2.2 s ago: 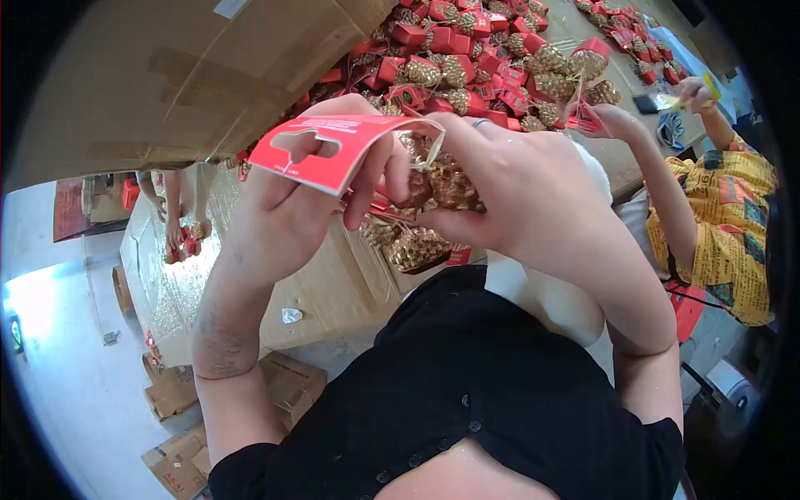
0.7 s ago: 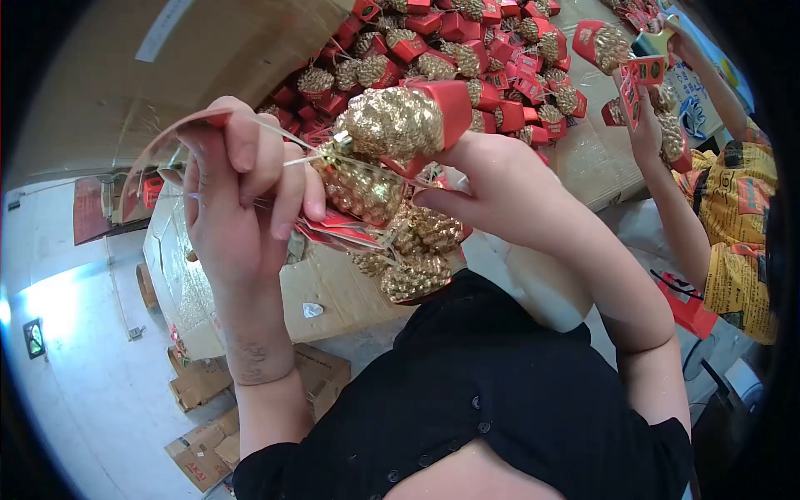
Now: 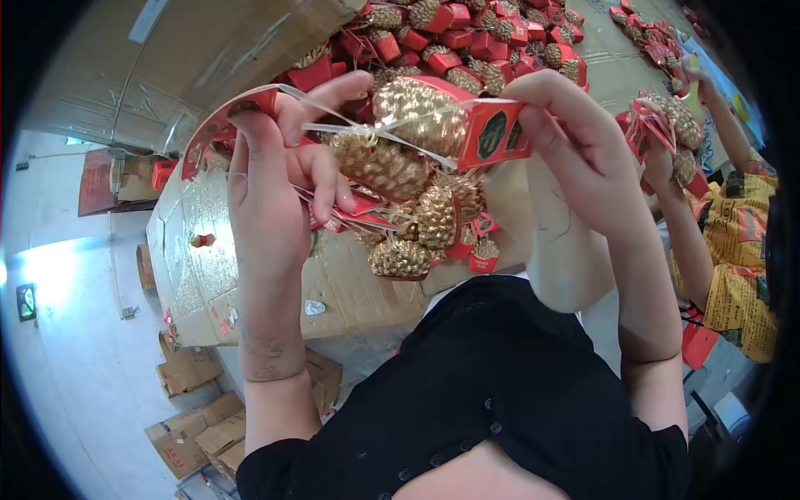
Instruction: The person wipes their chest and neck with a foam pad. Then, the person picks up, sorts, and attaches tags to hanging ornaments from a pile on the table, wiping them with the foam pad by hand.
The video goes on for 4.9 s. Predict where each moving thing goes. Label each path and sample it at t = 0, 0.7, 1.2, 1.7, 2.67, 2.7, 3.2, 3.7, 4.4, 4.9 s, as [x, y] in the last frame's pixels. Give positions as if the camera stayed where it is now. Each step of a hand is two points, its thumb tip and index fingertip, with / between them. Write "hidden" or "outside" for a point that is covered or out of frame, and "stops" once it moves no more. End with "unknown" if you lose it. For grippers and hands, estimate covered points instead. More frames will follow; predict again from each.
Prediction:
white foam pad: [569, 250] [534, 267] [542, 272] [535, 263] [435, 265] [432, 263] [419, 253] [447, 237] [491, 227] [442, 173]
bunch of tagged red-and-gold fries ornaments: [406, 169] [382, 217] [377, 220] [295, 242] [341, 250] [335, 248] [322, 222] [391, 191] [437, 150] [327, 159]
left hand: [226, 103]/[298, 131] [185, 159]/[263, 168] [293, 168]/[325, 168] [240, 202]/[271, 206] [220, 205]/[272, 189] [224, 208]/[279, 198] [304, 191]/[302, 145] [421, 156]/[408, 120] [486, 123]/[485, 116] [328, 127]/[343, 117]
right hand: [522, 119]/[505, 102] [521, 106]/[491, 96] [517, 116]/[502, 116] [558, 94]/[538, 83] [322, 219]/[315, 197] [319, 215]/[313, 196] [276, 171]/[270, 149] [354, 114]/[344, 68] [521, 116]/[528, 65] [525, 252]/[513, 249]

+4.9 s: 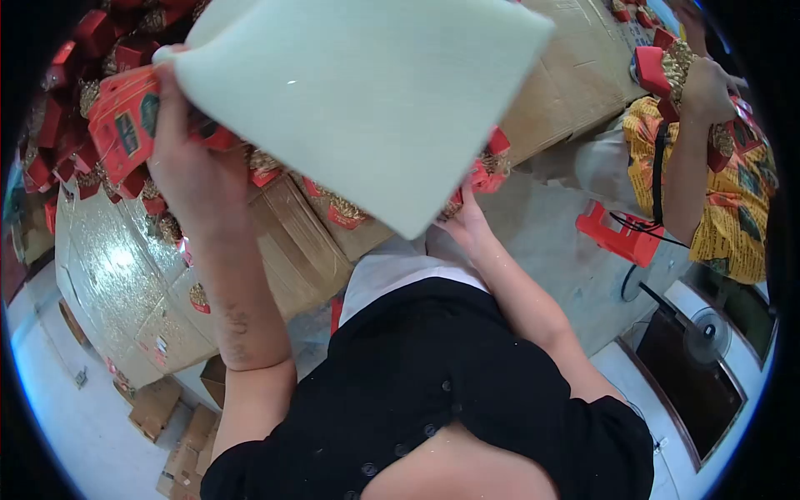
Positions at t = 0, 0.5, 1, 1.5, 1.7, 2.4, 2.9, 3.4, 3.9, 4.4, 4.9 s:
white foam pad: [369, 100] [206, 158] [201, 218] [214, 197] [227, 190] [311, 181] [418, 206] hidden [116, 479] [235, 270] [257, 166]
bunch of tagged red-and-gold fries ornaments: [169, 131] [115, 250] [139, 319] [186, 300] [185, 298] [70, 271] hidden [146, 487] outside [155, 394] [111, 339]
small cluster of tagged red-and-gold ornaments: [485, 166] [475, 142] [405, 32] [451, 38] [461, 62] hidden hidden hidden hidden hidden hidden
left hand: [160, 76]/[185, 49] [91, 222]/[101, 190] [91, 302]/[99, 266] [106, 284]/[105, 257] [103, 260]/[103, 229] unknown
right hand: [468, 181]/[447, 178] [501, 152]/[494, 138] outside [454, 23]/[464, 18] [450, 5]/outside [397, 242]/[266, 346] [436, 233]/[346, 252] unknown

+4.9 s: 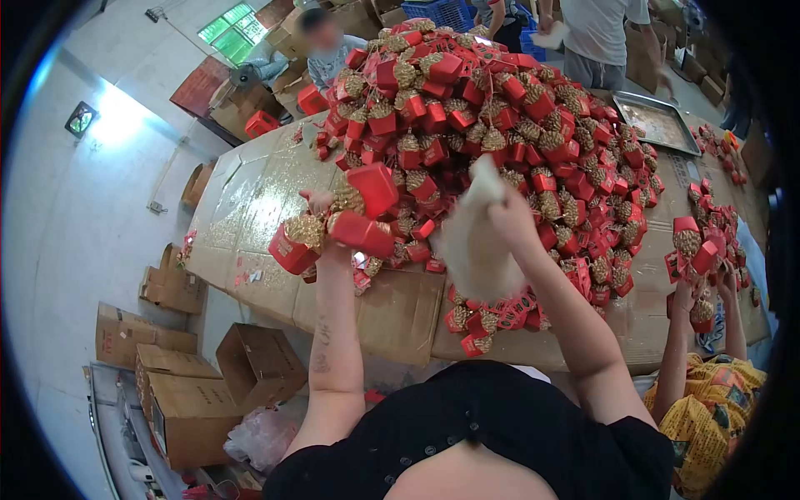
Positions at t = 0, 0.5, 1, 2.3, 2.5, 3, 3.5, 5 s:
white foam pad: [478, 237] [383, 208] [412, 181] [456, 183] [352, 175] [347, 237] [459, 102] [395, 201]
bunch of tagged red-and-gold fries ornaments: [338, 222] [311, 241] [377, 252] [359, 248] [371, 262] [407, 243] [432, 230] [397, 142]
left hand: [305, 205]/[306, 198] [310, 212]/[323, 195] [338, 207]/[348, 198] [296, 198]/[326, 188] [315, 205]/[353, 181] [402, 205]/[417, 198] [419, 211]/[418, 198] [322, 123]/[332, 117]
right hand: [483, 213]/[479, 192] [415, 250]/[397, 239] [438, 195]/[423, 179] [470, 191]/[467, 162] [394, 221]/[374, 175] [409, 225]/[372, 205] [452, 156]/[454, 99] [410, 241]/[385, 223]

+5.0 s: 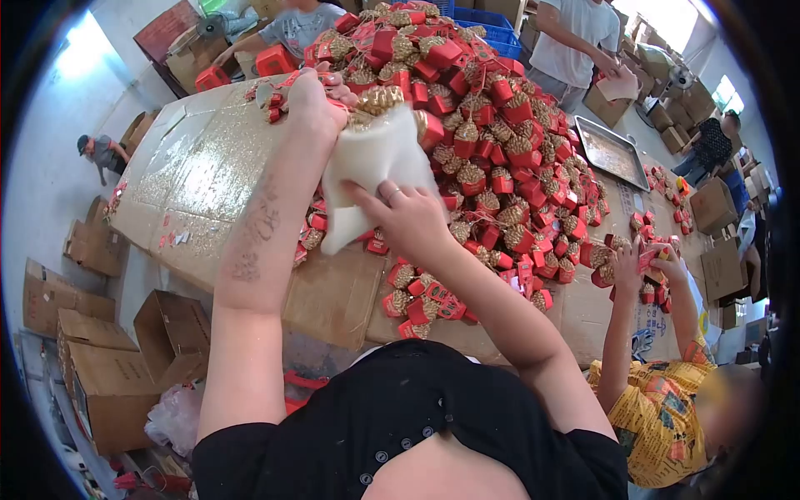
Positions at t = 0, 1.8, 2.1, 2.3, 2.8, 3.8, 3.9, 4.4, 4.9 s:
white foam pad: [375, 169] [356, 143] [508, 118] [394, 158] [396, 115] [472, 161] [431, 179] [420, 202] [468, 144]
bunch of tagged red-and-gold fries ornaments: [381, 110] hidden [350, 163] [310, 152] [367, 182] [360, 161] [364, 162] [341, 164] [349, 182]
left hand: [308, 72]/[322, 68] [309, 117]/[318, 98] [328, 147]/[327, 133] [328, 136]/[344, 121] [345, 140]/[369, 129] [321, 165]/[322, 151] [319, 166]/[321, 153] [301, 170]/[300, 163] [307, 184]/[310, 167]
right hand: [382, 214]/[359, 191] [406, 192]/[376, 167] [505, 131]/[511, 112] [429, 178]/[433, 149] [438, 136]/[429, 115] [457, 187]/[465, 164] [441, 203]/[442, 183] [433, 214]/[428, 193] [467, 151]/[469, 137]

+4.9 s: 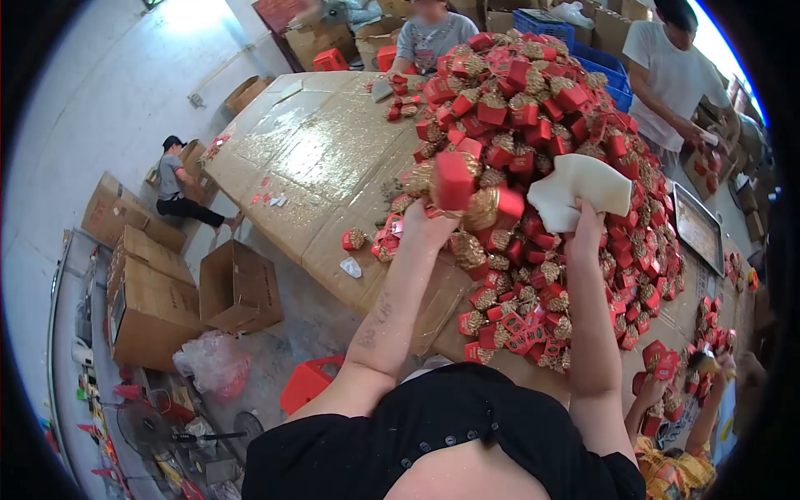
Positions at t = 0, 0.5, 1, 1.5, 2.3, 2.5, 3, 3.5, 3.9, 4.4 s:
white foam pad: [579, 191] [551, 208] [458, 239] [582, 185] [559, 333] [575, 354] [575, 384] [576, 387] [558, 397] [549, 390]
bunch of tagged red-and-gold fries ornaments: [465, 197] [438, 194] [419, 175] [418, 202] [559, 216] [639, 240] [724, 311] hidden hidden hidden
left hand: [426, 188]/[433, 174] [413, 194]/[419, 179] [435, 182]/[447, 175] [387, 144]/[386, 130] [572, 149]/[596, 157] [680, 218]/[680, 231] [743, 313]/[748, 288] [644, 270]/[647, 261] [512, 281]/[515, 260] [563, 245]/[560, 237]
right hand: [576, 198]/[581, 184] [555, 221]/[566, 207] [493, 254]/[482, 231] [569, 216]/[584, 187] [554, 356]/[559, 344] [568, 378]/[575, 364] [565, 404]/[572, 394] [569, 403]/[575, 399] [564, 404]/[574, 393] [545, 394]/[576, 389]

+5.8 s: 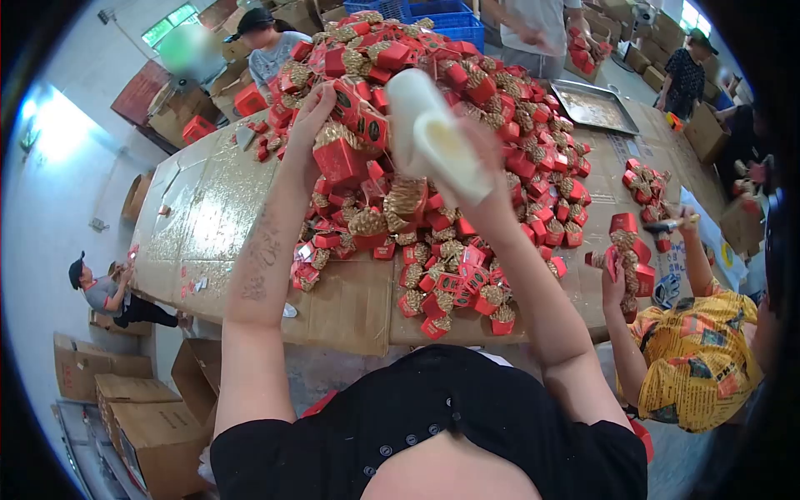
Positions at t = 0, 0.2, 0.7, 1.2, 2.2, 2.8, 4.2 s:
white foam pad: [434, 137] [437, 186] [436, 91] [354, 159] [382, 232] [377, 189] [371, 196]
bunch of tagged red-and-gold fries ornaments: [362, 162] [352, 161] [336, 140] [301, 139] [322, 146] [315, 134] [298, 186]
left hand: [327, 85]/[344, 87] [313, 87]/[327, 90] [267, 92]/[282, 90] [273, 91]/[274, 95] [266, 109]/[284, 110] [266, 98]/[283, 120] [248, 171]/[250, 187]
right hand: [437, 185]/[452, 135] [447, 192]/[446, 159] [427, 127]/[441, 87] [385, 181]/[362, 155] [407, 232]/[388, 219] [386, 191]/[365, 161] [379, 194]/[375, 183]

